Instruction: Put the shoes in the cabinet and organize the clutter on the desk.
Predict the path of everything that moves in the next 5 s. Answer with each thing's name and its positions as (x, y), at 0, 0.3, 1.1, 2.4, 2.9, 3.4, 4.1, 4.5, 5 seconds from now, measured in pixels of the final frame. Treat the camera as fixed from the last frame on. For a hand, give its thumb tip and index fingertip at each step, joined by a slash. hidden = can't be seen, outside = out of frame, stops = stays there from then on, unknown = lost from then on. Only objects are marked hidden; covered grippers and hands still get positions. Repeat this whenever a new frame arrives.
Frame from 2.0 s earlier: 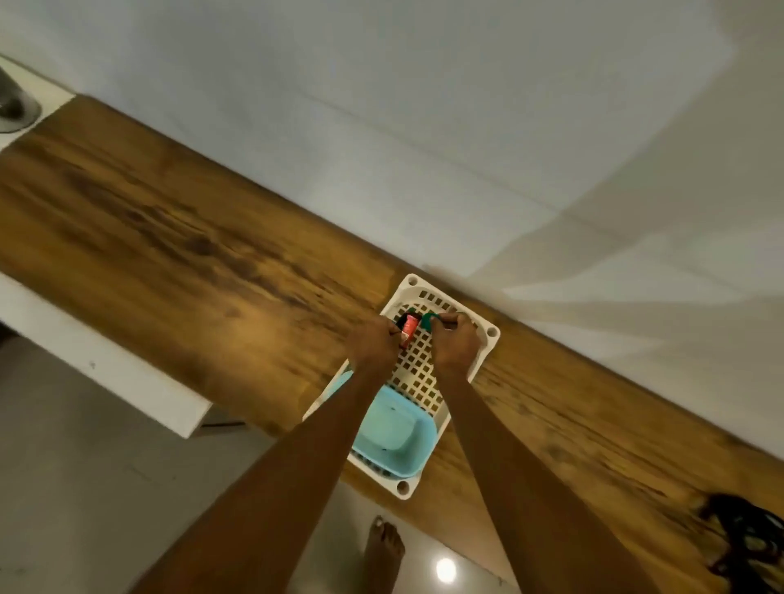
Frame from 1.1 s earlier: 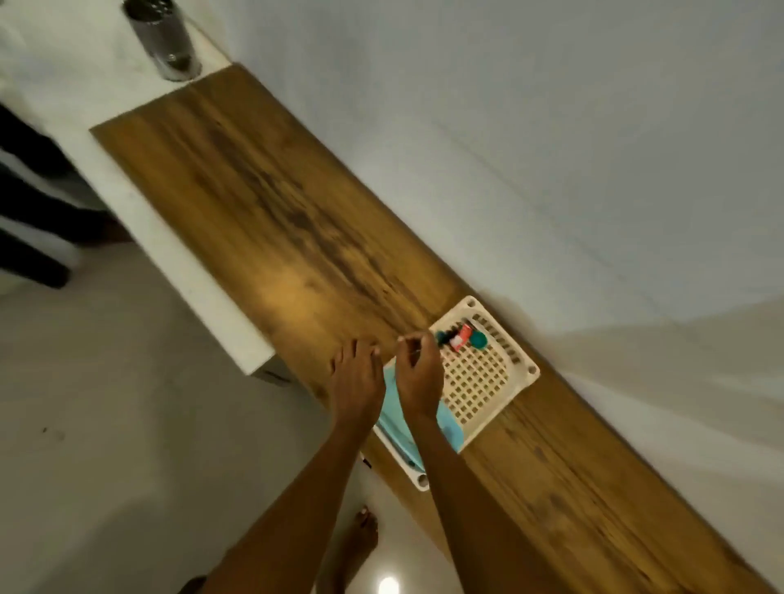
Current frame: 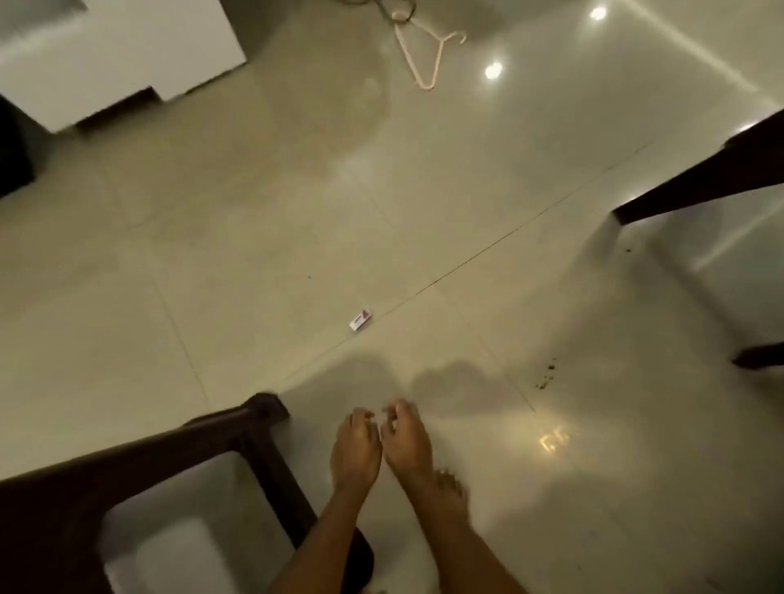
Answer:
small white and pink box: (360, 321) (360, 321) (447, 429) hidden hidden hidden hidden hidden hidden
left hand: (369, 421)/(373, 421) (348, 368)/(349, 358) (411, 425)/(411, 413) unknown
right hand: (388, 423)/(385, 414) (380, 350)/(369, 332) (440, 434)/(448, 433) unknown

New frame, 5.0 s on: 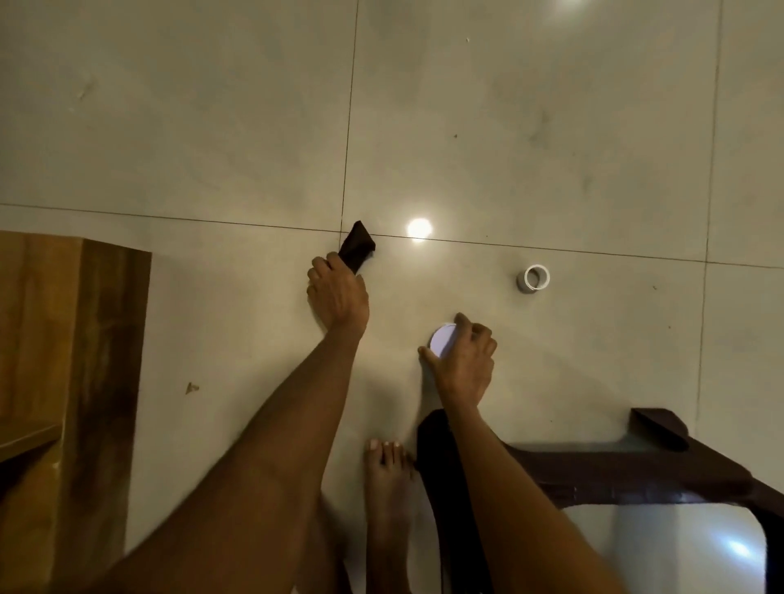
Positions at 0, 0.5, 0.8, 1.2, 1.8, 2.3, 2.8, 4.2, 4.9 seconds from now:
dark brown wrapped bar: (353, 251) (292, 263) outside hidden hidden hidden hidden hidden hidden
round lavender lid: (446, 342) (346, 269) outside hidden hidden hidden hidden hidden hidden
left hand: (356, 279)/(335, 263) (288, 278)/(301, 288) outside unknown
right hand: (422, 347)/(463, 315) (326, 234)/(371, 242) outside unknown

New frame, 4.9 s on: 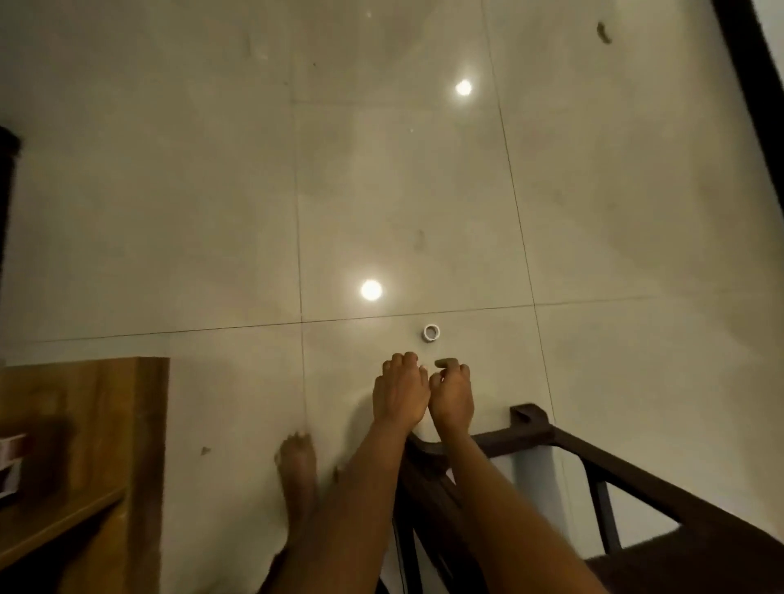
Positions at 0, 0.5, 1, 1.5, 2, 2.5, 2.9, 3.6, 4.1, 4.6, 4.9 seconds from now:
small white tape roll: (431, 332) (428, 330) (358, 346) outside hidden outside outside outside stops
left hand: (422, 361)/(415, 355) (399, 356)/(393, 348) (326, 345)/(313, 331) outside unknown
right hand: (442, 373)/(440, 361) (421, 339)/(430, 323) (341, 347)/(359, 334) outside unknown

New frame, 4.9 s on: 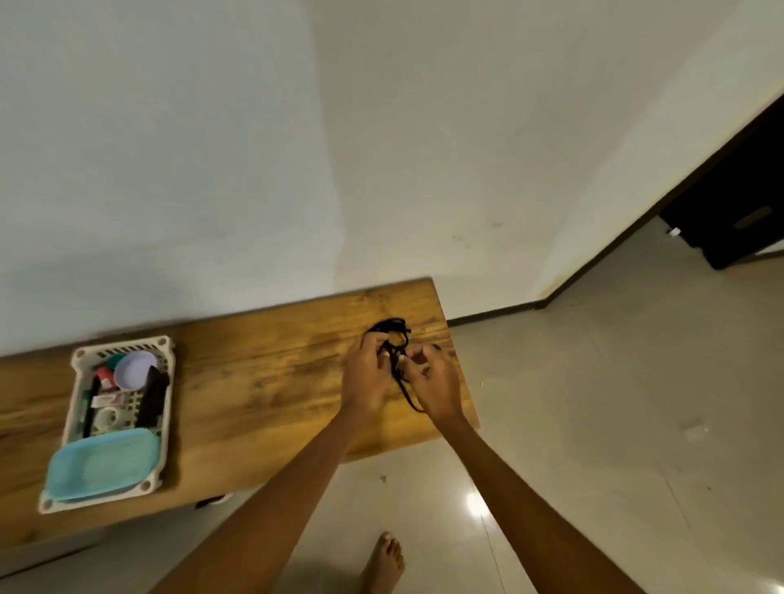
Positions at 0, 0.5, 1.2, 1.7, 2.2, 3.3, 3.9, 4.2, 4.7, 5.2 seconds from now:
black shoelace: (399, 367) (404, 199) hidden hidden hidden hidden hidden hidden hidden hidden
left hand: (382, 349)/(387, 338) (327, 120)/(347, 108) unknown
right hand: (402, 356)/(404, 356) (407, 39)/(385, 51) unknown

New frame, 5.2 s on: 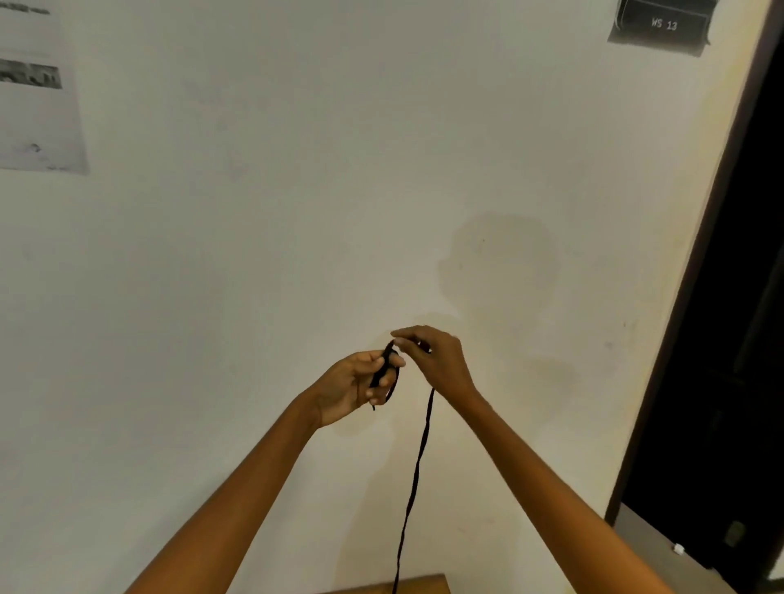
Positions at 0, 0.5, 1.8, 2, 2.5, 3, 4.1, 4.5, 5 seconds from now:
black shoelace: (385, 371) (369, 384) (369, 443) (377, 472) (352, 436) (362, 423) (344, 443) (354, 497) (328, 540)
left hand: (386, 361)/(408, 368) (374, 364)/(389, 358) (378, 441)/(386, 417) (363, 423)/(408, 457) (341, 407)/(366, 412) (347, 387)/(386, 400) (335, 415)/(362, 422) (362, 444)/(371, 496) (319, 483)/(332, 525)
right hand: (399, 339)/(392, 336) (371, 373)/(378, 383) (374, 429)/(388, 446) (382, 388)/(403, 416) (359, 454)/(363, 475) (383, 419)/(382, 440) (367, 463)/(352, 465) (357, 483)/(368, 469) (318, 499)/(333, 514)

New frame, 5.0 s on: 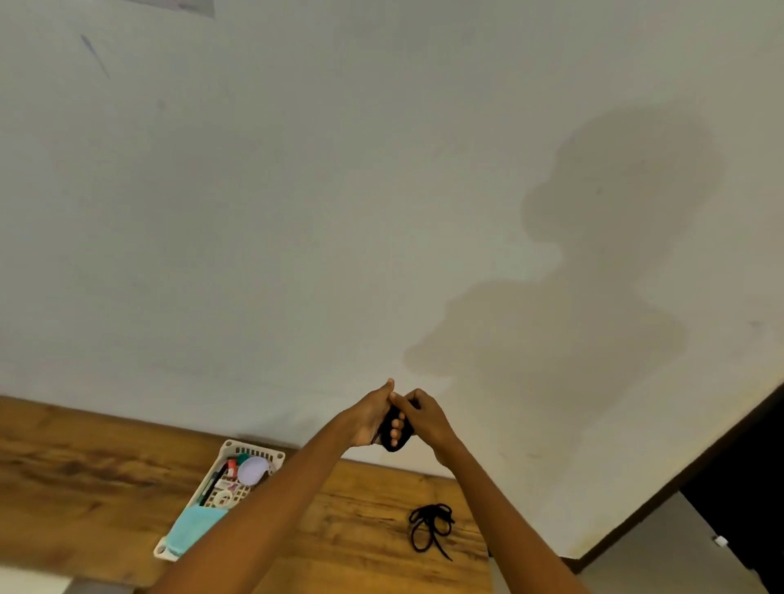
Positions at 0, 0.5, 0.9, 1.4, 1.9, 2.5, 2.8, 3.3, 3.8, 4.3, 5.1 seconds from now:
black shoelace: (393, 429) (300, 477) (217, 537) (196, 537) (200, 537) (196, 527) (188, 530) (188, 530) (188, 530) (188, 530) hidden
black shoelace: (430, 525) (430, 525) (430, 525) (430, 525) (430, 525) (430, 525) (430, 525) (430, 525) (431, 521) (438, 486) (457, 336)
left hand: (393, 379)/(401, 418) (299, 435)/(307, 457) (200, 504)/(214, 512) (174, 505)/(185, 515) (167, 506)/(178, 507) (180, 511)/(190, 507) (192, 506)/(199, 510) (355, 512)/(360, 517) (422, 537)/(424, 537) (443, 450)/(447, 476) (445, 292)/(457, 318)
right hand: (391, 393)/(403, 410) (297, 436)/(296, 459) (218, 498)/(211, 508) (205, 508)/(201, 516) (208, 523)/(210, 515) (202, 523)/(205, 520) (210, 521)/(206, 516) (366, 530)/(362, 521) (441, 555)/(445, 548) (445, 476)/(448, 476) (469, 298)/(454, 289)

